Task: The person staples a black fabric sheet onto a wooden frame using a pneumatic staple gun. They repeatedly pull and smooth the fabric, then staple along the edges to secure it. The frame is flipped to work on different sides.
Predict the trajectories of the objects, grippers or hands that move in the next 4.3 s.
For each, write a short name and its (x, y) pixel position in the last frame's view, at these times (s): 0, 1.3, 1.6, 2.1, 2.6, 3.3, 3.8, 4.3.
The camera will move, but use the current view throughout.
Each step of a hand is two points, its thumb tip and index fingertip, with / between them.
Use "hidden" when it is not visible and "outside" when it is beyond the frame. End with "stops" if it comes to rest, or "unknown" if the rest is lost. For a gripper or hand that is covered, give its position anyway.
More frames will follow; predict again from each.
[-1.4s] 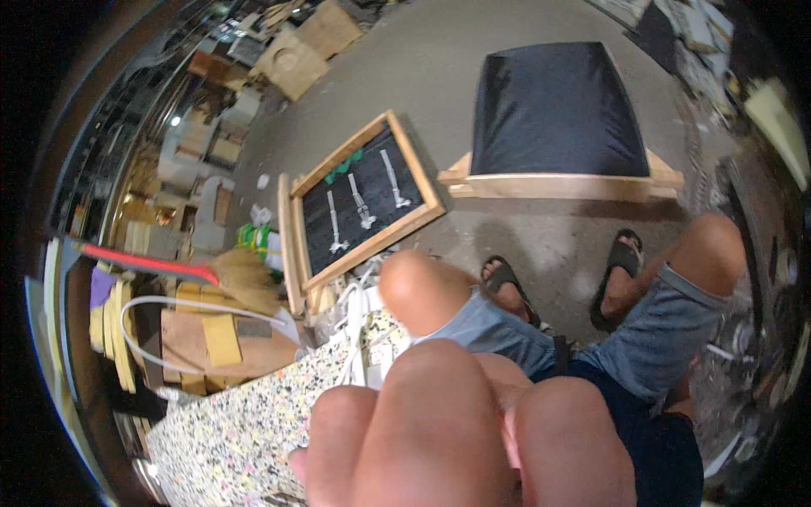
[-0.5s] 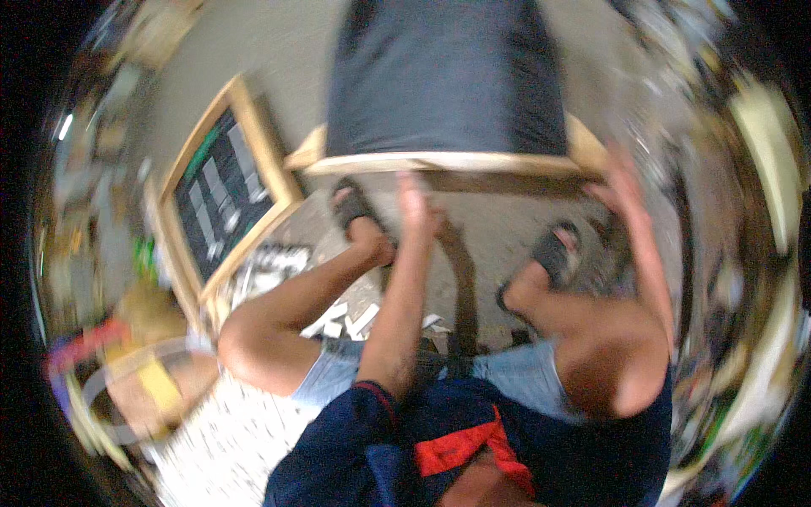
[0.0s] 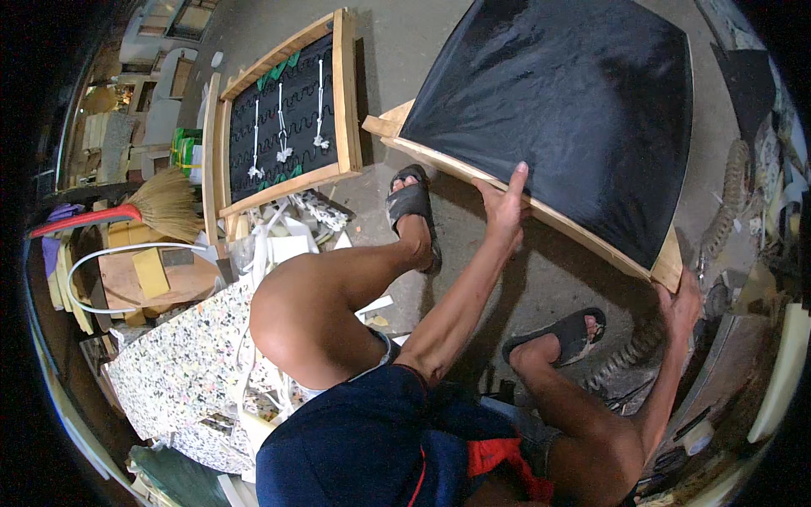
wooden frame covered in black fabric: (564, 127) (592, 96) (592, 97) (596, 103) (615, 110) (583, 110) (616, 119) (615, 118)
left hand: (523, 167)/(480, 176) (483, 210)/(444, 181) (475, 215)/(441, 185) (448, 207)/(409, 197) (437, 179)/(422, 183) (435, 47)/(412, 40) (646, 198)/(639, 185) (642, 192)/(643, 190)
right hand: (658, 286)/(684, 265) (715, 149)/(726, 159) (709, 140)/(718, 150) (705, 178)/(705, 184) (728, 239)/(723, 250) (565, 257)/(563, 261) (645, 218)/(634, 225) (666, 162)/(659, 175)

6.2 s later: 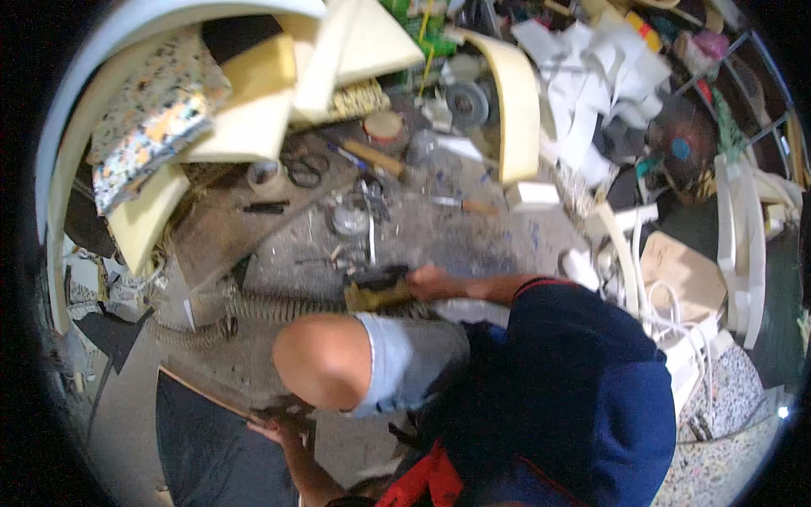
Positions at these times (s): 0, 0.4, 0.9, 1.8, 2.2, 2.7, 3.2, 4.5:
wooden frame covered in black fabric: (222, 450) (226, 468) (250, 473) (214, 439) (219, 450) (217, 451) (223, 457) (226, 459)
curved pale yellow foam strip: (513, 101) (513, 101) (513, 101) (529, 96) (526, 97) (520, 89) (523, 79) (522, 178)
left hand: (290, 415)/(268, 405) (290, 409)/(267, 401) (220, 432)/(198, 423) (215, 460)/(210, 458) (212, 460)/(206, 457) (219, 484)/(216, 479) (225, 495)/(215, 497) (258, 502)/(249, 500)
right hand: (405, 290)/(412, 286) (423, 278)/(428, 275) (446, 261)/(448, 257) (482, 143)/(484, 136) (480, 138)/(482, 129) (485, 132)/(487, 122) (502, 114)/(511, 105) (380, 302)/(370, 286)

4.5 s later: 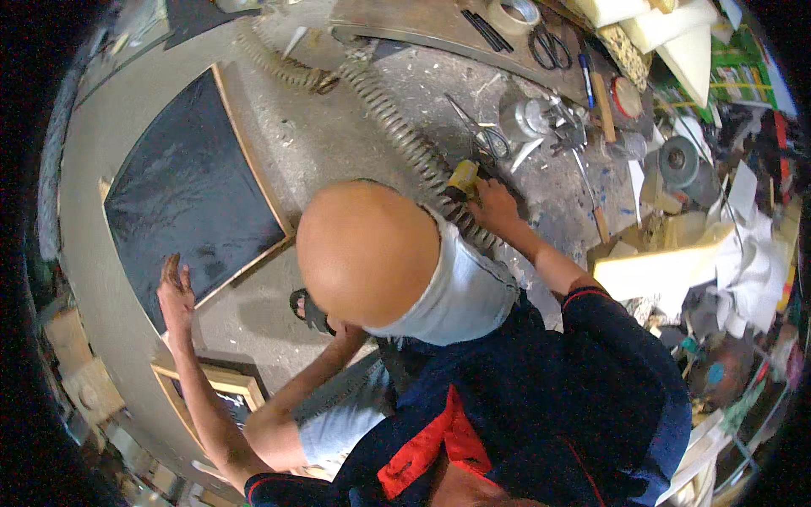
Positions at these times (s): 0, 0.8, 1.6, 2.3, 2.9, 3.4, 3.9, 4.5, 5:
wooden frame covered in black fabric: (190, 203) (180, 194) (171, 201) (179, 202) (181, 195) (183, 198) (185, 203) (188, 207) (187, 213)
yellow pneumatic staple gun: (464, 181) (477, 159) (290, 70) (316, 91) (227, 56) (228, 58) (227, 67) (245, 74) (240, 79)
left hand: (180, 267)/(175, 257) (230, 159)/(227, 158) (236, 104)/(230, 101) (244, 101)/(245, 99) (242, 95)/(239, 94) (240, 93)/(239, 93) (244, 96)/(240, 93) (244, 122)/(236, 113) (246, 124)/(235, 113)
right hand: (469, 203)/(476, 183) (469, 186)/(480, 179) (293, 94)/(300, 89) (321, 111)/(330, 105) (231, 68)/(240, 63) (239, 65)/(245, 60) (239, 74)/(246, 69) (253, 87)/(258, 83) (248, 90)/(252, 84)

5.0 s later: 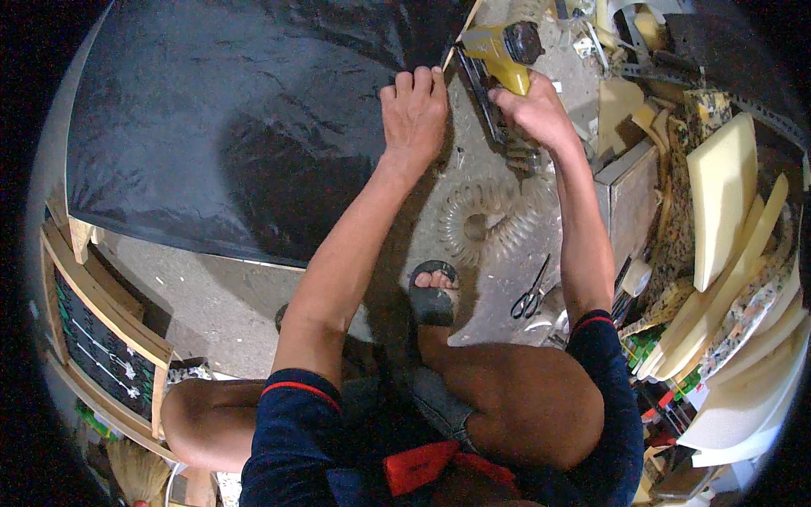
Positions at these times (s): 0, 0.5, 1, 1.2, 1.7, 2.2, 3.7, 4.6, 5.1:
wooden frame covered in black fabric: (247, 120) (249, 123) (247, 140) (244, 142) (242, 149) (241, 154) (249, 168) (303, 186) (308, 181)
yellow pneumatic staple gun: (499, 63) (493, 79) (483, 123) (473, 121) (477, 140) (489, 163) (431, 188) (421, 232) (397, 229)
left hand: (430, 98)/(436, 70) (431, 116)/(438, 83) (403, 157)/(409, 127) (403, 157)/(409, 127) (402, 185)/(407, 151) (401, 195)/(397, 169) (363, 235)/(367, 215) (358, 270)/(348, 251) (361, 270)/(350, 251)
right hand: (494, 92)/(496, 84) (487, 115)/(492, 111) (473, 159)/(475, 143) (466, 156)/(468, 140) (468, 178)/(472, 163) (477, 203)/(484, 186) (428, 228)/(441, 215) (446, 253)/(434, 226) (430, 241)/(408, 219)

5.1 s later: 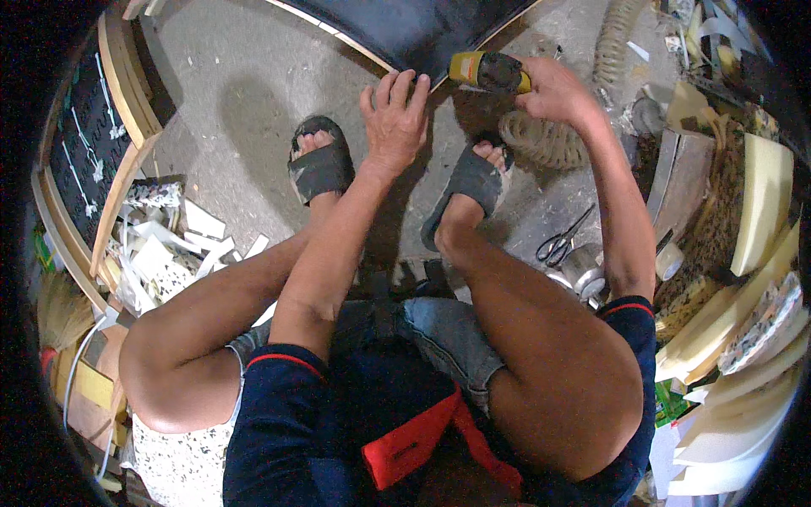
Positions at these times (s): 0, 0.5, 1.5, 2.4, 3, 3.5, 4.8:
wooden frame covered in black fabric: (405, 19) outside outside stops
yellow pneumatic staple gun: (489, 72) (606, 134) (637, 199) (601, 150) (578, 158) (605, 165) (577, 154)
dark strip of staples: hidden hidden (662, 253) (662, 253) (662, 253) (680, 245) hidden
left hand: (422, 113)/(428, 78) (409, 66)/(398, 62) (615, 248)/(635, 220) (548, 146)/(564, 128) (570, 186)/(584, 131) (595, 195)/(620, 139) (609, 207)/(608, 165)
right hand: (518, 95)/(503, 68) (590, 166)/(592, 154) (666, 193)/(635, 152) (628, 165)/(618, 127) (641, 250)/(639, 251) (662, 272)/(670, 265) (605, 133)/(566, 103)

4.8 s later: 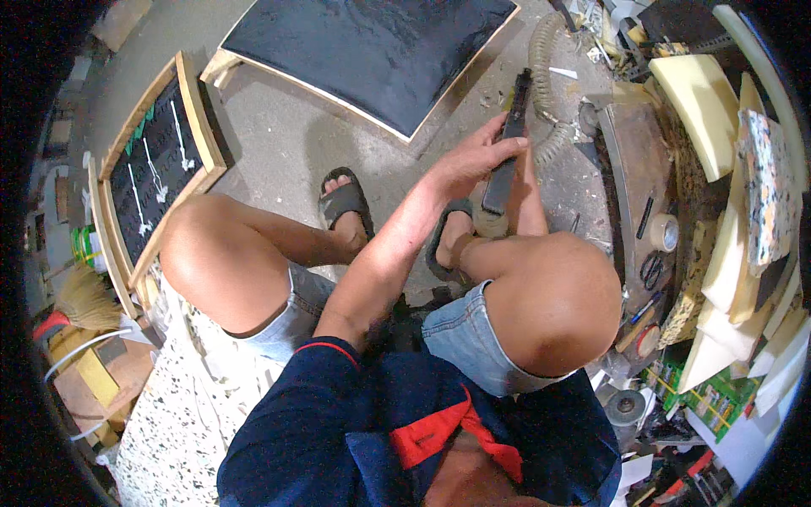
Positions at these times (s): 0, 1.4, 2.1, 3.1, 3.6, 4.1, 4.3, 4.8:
wooden frame covered in black fabric: (374, 44) (383, 83) (388, 91) (352, 33) (369, 45) (371, 43) (377, 40) (362, 11)
yellow pneumatic staple gun: (509, 139) (465, 111) (443, 115) (540, 200) (532, 196) (522, 192) (522, 192) hidden
left hand: (523, 143)/(525, 129) (421, 153)/(415, 124) (421, 160)/(419, 130) (194, 92)/(191, 92) (225, 83)/(212, 73) (212, 85)/(204, 78) (218, 85)/(211, 81) (288, 104)/(268, 107)
right hand: (531, 123)/(504, 120) (475, 137)/(473, 124) (467, 135)/(457, 122) (551, 215)/(563, 215) (451, 179)/(475, 168) (407, 160)/(428, 159) (434, 146)/(455, 144) (489, 8)/(504, 17)

